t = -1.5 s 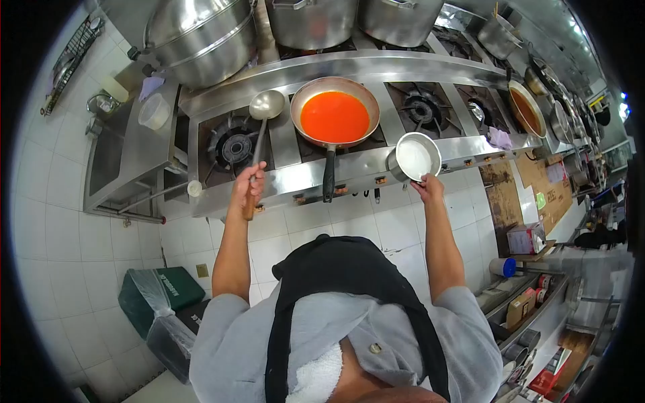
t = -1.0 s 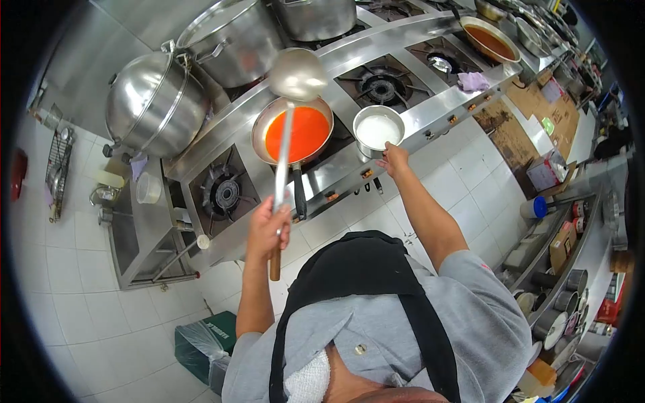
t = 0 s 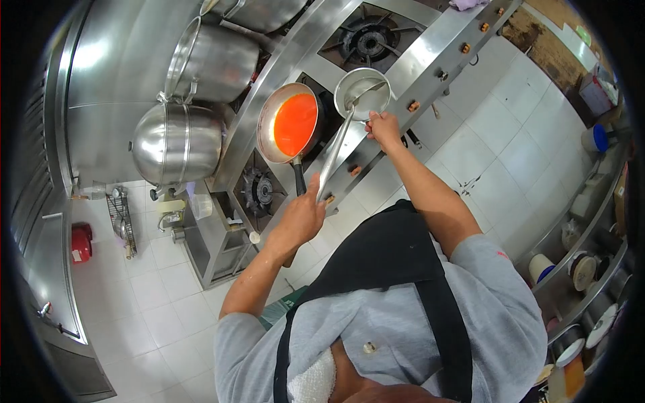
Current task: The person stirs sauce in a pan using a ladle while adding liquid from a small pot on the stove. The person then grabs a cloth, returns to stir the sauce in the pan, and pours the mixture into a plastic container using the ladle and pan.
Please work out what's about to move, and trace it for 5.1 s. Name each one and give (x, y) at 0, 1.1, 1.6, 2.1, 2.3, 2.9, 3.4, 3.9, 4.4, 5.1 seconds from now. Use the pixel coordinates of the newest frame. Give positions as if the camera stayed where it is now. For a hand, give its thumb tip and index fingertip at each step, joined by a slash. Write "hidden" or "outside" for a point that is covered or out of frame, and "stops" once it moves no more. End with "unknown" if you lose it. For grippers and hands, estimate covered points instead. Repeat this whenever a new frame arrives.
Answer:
metal ladle with wooden handle: (338, 143) (336, 143) (332, 147) (327, 139) (330, 143) (346, 152) (328, 143) (341, 153) (320, 154) (309, 164)
left hand: (322, 206)/(313, 175) (322, 193)/(315, 159) (317, 203)/(313, 166) (318, 190)/(305, 159) (325, 191)/(314, 179) (354, 205)/(342, 200) (327, 196)/(319, 184) (333, 200)/(324, 170) (312, 211)/(306, 175) (308, 208)/(301, 179)
right hand: (370, 111)/(369, 120) (369, 111)/(367, 122) (364, 112)/(364, 120) (365, 112)/(363, 122) (364, 112)/(363, 121) (364, 112)/(365, 122) (363, 113)/(362, 123) (360, 115)/(363, 126) (360, 113)/(362, 123) (339, 141)/(342, 151)

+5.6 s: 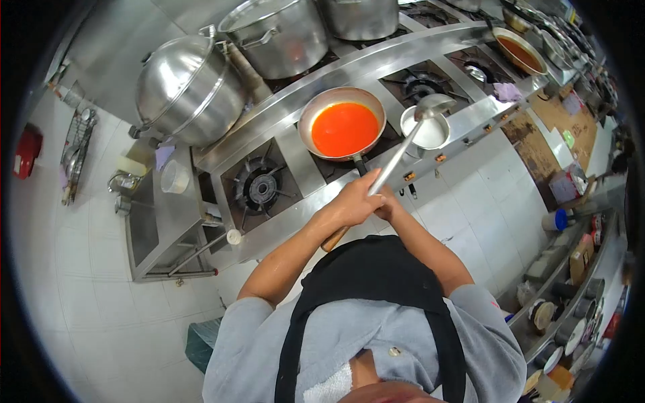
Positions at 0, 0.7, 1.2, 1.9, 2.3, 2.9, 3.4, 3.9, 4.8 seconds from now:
metal ladle with wooden handle: (395, 159) (411, 158) (434, 154) (424, 158) (431, 154) (420, 155) (420, 151) (414, 149) (312, 150)
left hand: (381, 198)/(378, 169) (385, 192)/(382, 169) (406, 194)/(401, 179) (393, 200)/(385, 178) (403, 196)/(398, 181) (400, 196)/(396, 188) (394, 181)/(401, 182) (385, 176)/(400, 179) (323, 186)/(311, 176)
right hand: (363, 180)/(358, 185) (427, 156)/(425, 161) (431, 144)/(427, 149) (432, 144)/(428, 150) (432, 144)/(429, 150) (437, 171)/(433, 177) (460, 250)/(459, 256) (454, 246)/(453, 251) (454, 249)/(454, 253)

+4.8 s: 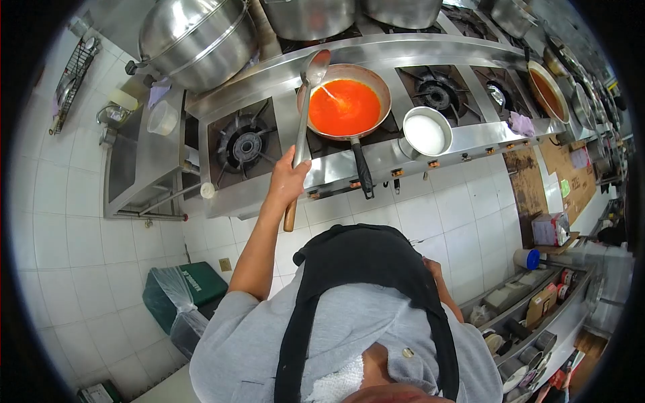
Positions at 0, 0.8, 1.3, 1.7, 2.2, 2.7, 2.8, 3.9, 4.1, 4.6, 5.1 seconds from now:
metal ladle with wooden handle: (302, 126) (307, 143) (318, 124) (315, 127) (311, 132) (307, 136) stops
left hand: (306, 163)/(297, 149) (306, 164)/(307, 165) (299, 163)/(297, 141) unknown
right hand: (422, 257)/(421, 261) (422, 264)/(420, 268) (386, 315)/(381, 322) unknown

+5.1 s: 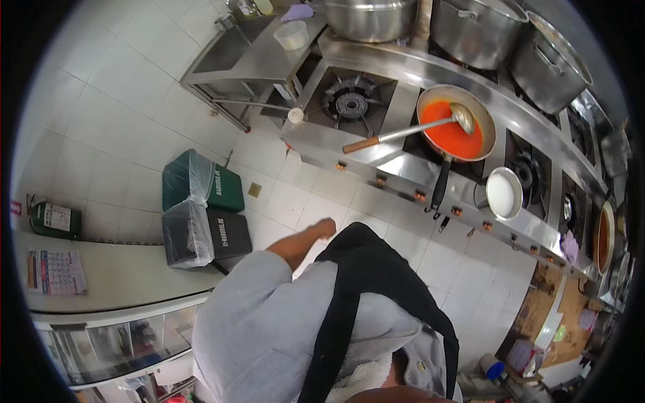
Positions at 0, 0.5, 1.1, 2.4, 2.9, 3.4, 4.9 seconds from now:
metal ladle with wooden handle: (415, 129) (415, 129) (415, 129) (430, 126) (428, 125) (423, 131) (414, 133)
left hand: (326, 239)/(325, 235) (346, 217)/(344, 218) (419, 174)/(427, 179) (399, 144)/(410, 122) (402, 149)/(405, 132) (401, 158)/(405, 145) (402, 159)/(405, 145)
right hand: (427, 292)/(425, 291) (425, 278)/(423, 282) (423, 277)/(421, 281) (407, 288)/(408, 289) (498, 208)/(503, 207) (488, 197)/(505, 185) (495, 186)/(499, 183)

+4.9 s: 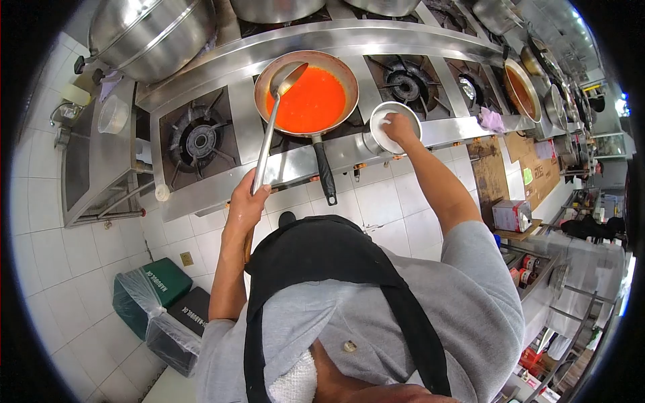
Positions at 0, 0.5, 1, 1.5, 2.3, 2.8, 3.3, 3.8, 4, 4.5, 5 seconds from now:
metal ladle with wooden handle: (267, 141) (269, 141) (269, 142) (263, 145) (270, 155) (277, 137) (324, 115) (315, 107) (280, 121) (289, 125) (253, 119)
small steel pot of white liquid: (392, 129) (392, 129) (392, 129) (392, 129) (392, 129) (392, 129) (392, 129) (392, 129) (392, 129) (398, 127) (384, 91)
small crumpled purple cloth: (491, 121) (491, 121) (491, 121) (491, 121) (491, 121) (491, 121) (494, 118) (479, 114) (475, 118) stops
left hand: (269, 186)/(263, 167) (270, 185)/(264, 167) (271, 187)/(265, 168) (266, 190)/(259, 171) (273, 199)/(268, 178) (273, 186)/(272, 173) (339, 157)/(329, 152) (334, 152)/(322, 144) (289, 156)/(281, 144) (280, 147)/(289, 147) (248, 144)/(256, 141)
right hand: (381, 125)/(384, 118) (372, 128)/(380, 111) (376, 123)/(378, 112) (386, 149)/(385, 125) (403, 118)/(405, 113) (419, 113)/(414, 109) (489, 109)/(493, 113) (465, 112)/(470, 114) (430, 137)/(425, 143) (419, 142)/(416, 144) (416, 96)/(414, 101)

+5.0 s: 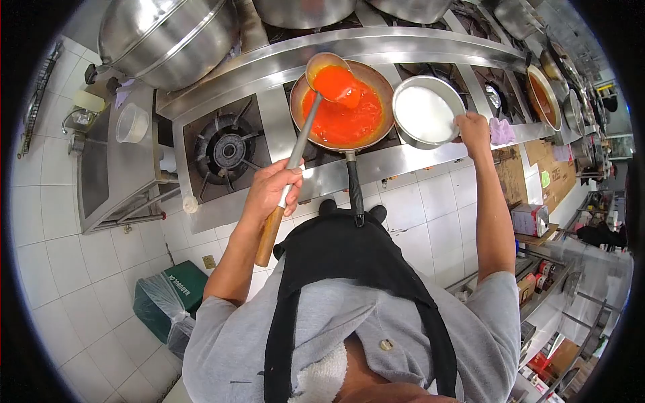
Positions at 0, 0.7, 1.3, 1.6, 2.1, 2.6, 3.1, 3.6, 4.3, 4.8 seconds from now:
metal ladle with wooden handle: (301, 143) (312, 150) (279, 148) (273, 128) (313, 160) (286, 146) (269, 124) (293, 144) (303, 164) (289, 144)
small steel pot of white liquid: (427, 112) (404, 93) (396, 95) (395, 92) (404, 93) (405, 99) (391, 95) (392, 91) (436, 149) (440, 155)
left hand: (299, 171)/(305, 166) (314, 179)/(318, 176) (286, 174)/(287, 179) (282, 164)/(280, 153) (311, 179)/(317, 182) (288, 177)/(292, 180) (273, 167)/(278, 151) (292, 172)/(287, 163) (302, 187)/(304, 191) (300, 183)/(300, 173)
right hand: (457, 118)/(454, 122) (439, 84)/(440, 92) (432, 79)/(436, 87) (433, 77)/(436, 84) (441, 91)/(439, 94) (439, 94)/(439, 99) (427, 81)/(431, 90) (432, 83)/(432, 88) (457, 153)/(455, 155) (443, 161)/(437, 165)

